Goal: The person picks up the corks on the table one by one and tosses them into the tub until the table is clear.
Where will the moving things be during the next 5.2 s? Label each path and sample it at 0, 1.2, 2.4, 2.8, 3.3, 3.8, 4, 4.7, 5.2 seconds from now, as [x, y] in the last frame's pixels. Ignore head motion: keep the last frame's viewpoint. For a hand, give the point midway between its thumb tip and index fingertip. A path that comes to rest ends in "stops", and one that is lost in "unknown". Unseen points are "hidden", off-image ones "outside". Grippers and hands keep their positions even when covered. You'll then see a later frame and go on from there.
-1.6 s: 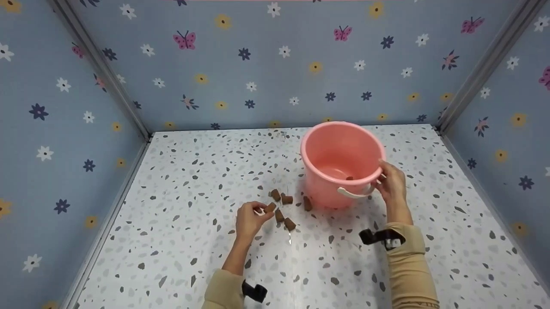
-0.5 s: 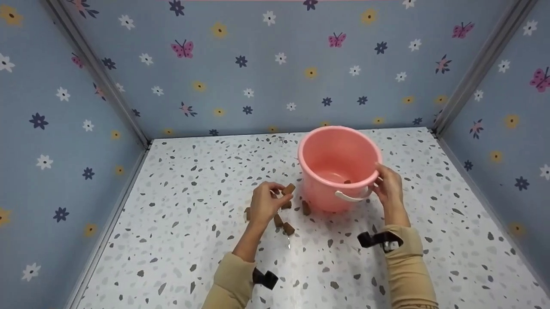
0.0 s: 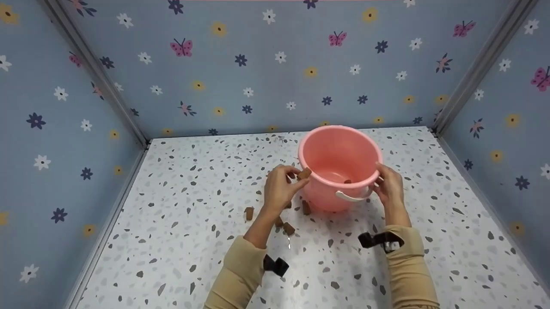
brown cork: [304, 174] [330, 155] hidden hidden hidden hidden hidden hidden hidden
left hand: [299, 173] [324, 153] [296, 151] [280, 163] [263, 179] [253, 194] [249, 199] [246, 208] [244, 208]

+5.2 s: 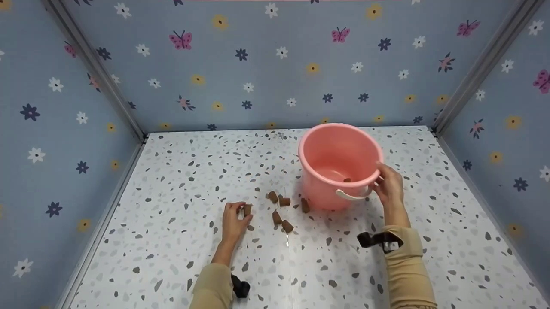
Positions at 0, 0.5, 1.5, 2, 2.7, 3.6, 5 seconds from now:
brown cork: [247, 209] [248, 209] [257, 194] [269, 183] [295, 168] [332, 157] hidden
left hand: [242, 205] [243, 204] [252, 191] [264, 178] [290, 164] [328, 153] [323, 150]

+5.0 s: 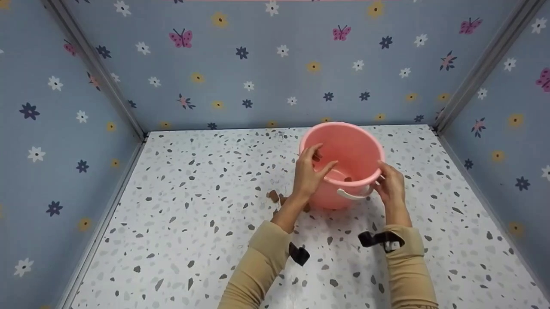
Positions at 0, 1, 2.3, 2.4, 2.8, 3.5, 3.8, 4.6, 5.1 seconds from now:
brown cork: [278, 219] [278, 219] [278, 219] [278, 219] [277, 216] [276, 215] [277, 216] [275, 208] [277, 196]
left hand: [324, 149] [286, 174] [271, 206] [271, 207] [271, 210] [271, 212] [271, 212] [269, 204] [272, 191]

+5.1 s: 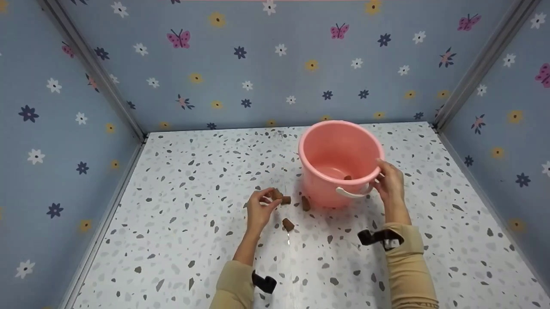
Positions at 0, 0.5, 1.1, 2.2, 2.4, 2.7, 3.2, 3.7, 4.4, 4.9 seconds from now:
brown cork: [277, 195] [287, 181] [307, 164] [329, 147] [329, 146] hidden hidden hidden hidden hidden
left hand: [271, 190] [282, 176] [302, 160] [323, 144] [323, 142] [318, 140] [314, 143] [302, 154] [286, 173] [273, 182]

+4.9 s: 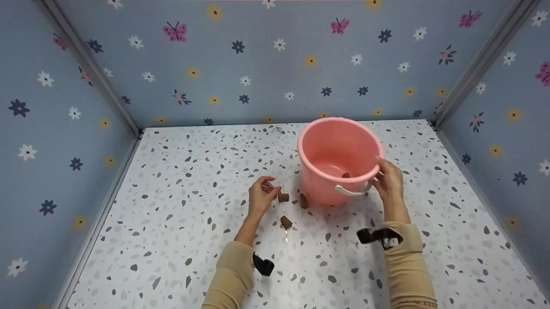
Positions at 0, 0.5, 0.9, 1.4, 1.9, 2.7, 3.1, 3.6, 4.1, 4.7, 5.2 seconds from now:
brown cork: [271, 192] [271, 192] [272, 191] [271, 191] [271, 191] [271, 186] [273, 177] [281, 165] [294, 157] [313, 154] [323, 150]
left hand: [271, 179] [266, 186] [266, 188] [266, 188] [265, 189] [266, 183] [267, 174] [276, 162] [288, 154] [307, 151] [318, 148]

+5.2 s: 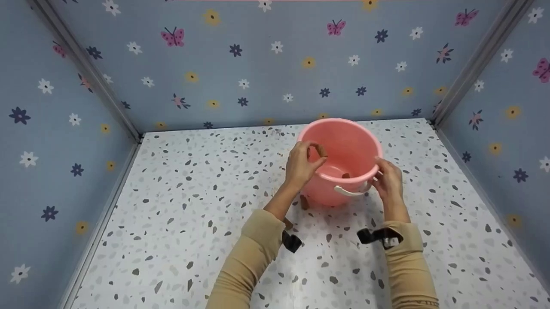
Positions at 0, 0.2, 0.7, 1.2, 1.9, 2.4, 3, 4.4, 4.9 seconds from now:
brown cork: [321, 151] [323, 157] [328, 173] stops
left hand: [317, 149] [318, 145] [316, 145] [308, 149] [293, 163] [284, 179] [283, 203] [281, 220] [280, 220]

